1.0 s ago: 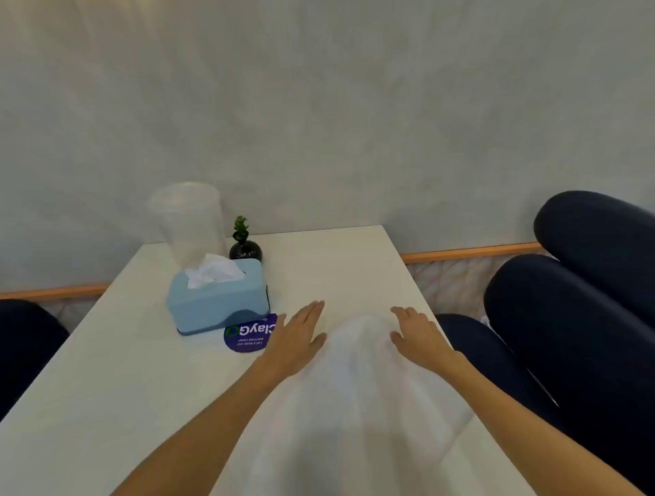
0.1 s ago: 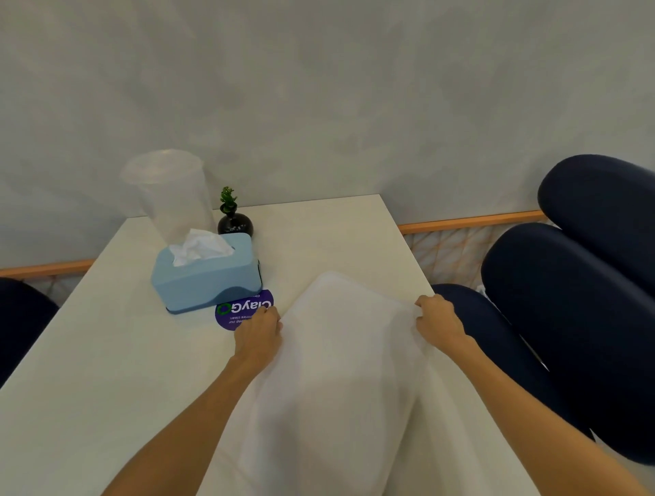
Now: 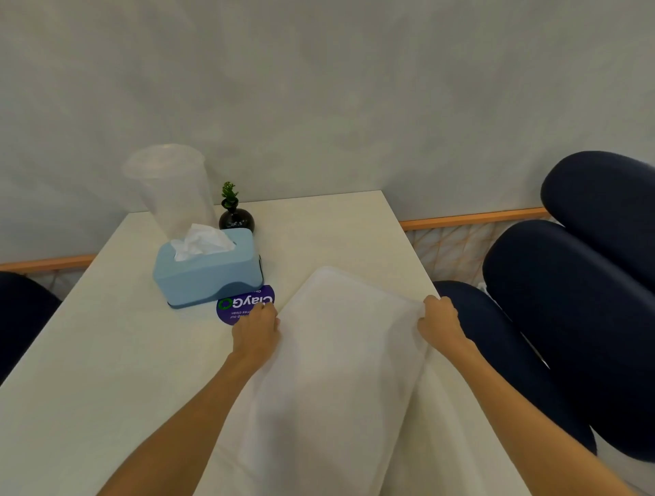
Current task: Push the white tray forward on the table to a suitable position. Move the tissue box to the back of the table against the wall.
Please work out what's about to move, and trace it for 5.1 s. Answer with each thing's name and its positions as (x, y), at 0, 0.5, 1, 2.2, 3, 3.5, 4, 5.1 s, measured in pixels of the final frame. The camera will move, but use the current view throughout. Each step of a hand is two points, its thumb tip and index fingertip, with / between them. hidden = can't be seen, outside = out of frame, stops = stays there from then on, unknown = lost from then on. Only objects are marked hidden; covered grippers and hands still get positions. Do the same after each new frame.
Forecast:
white plastic tray: (327, 377) (330, 376) (357, 337) (363, 315) (367, 309) stops
light blue tissue box: (209, 268) (209, 268) (209, 268) (209, 268) (209, 268) (207, 262) (232, 233) (341, 192)
left hand: (276, 315)/(271, 312) (261, 327)/(255, 325) (285, 316)/(280, 314) (302, 293)/(292, 292) (192, 232)/(181, 225) (168, 257)/(167, 278) (196, 237)/(195, 244) (319, 188)/(315, 202)
right hand: (427, 315)/(428, 308) (408, 344)/(405, 345) (427, 293)/(418, 289) (415, 272)/(414, 268) (289, 243)/(288, 235) (236, 250)/(252, 257) (270, 227)/(279, 224) (366, 190)/(367, 192)

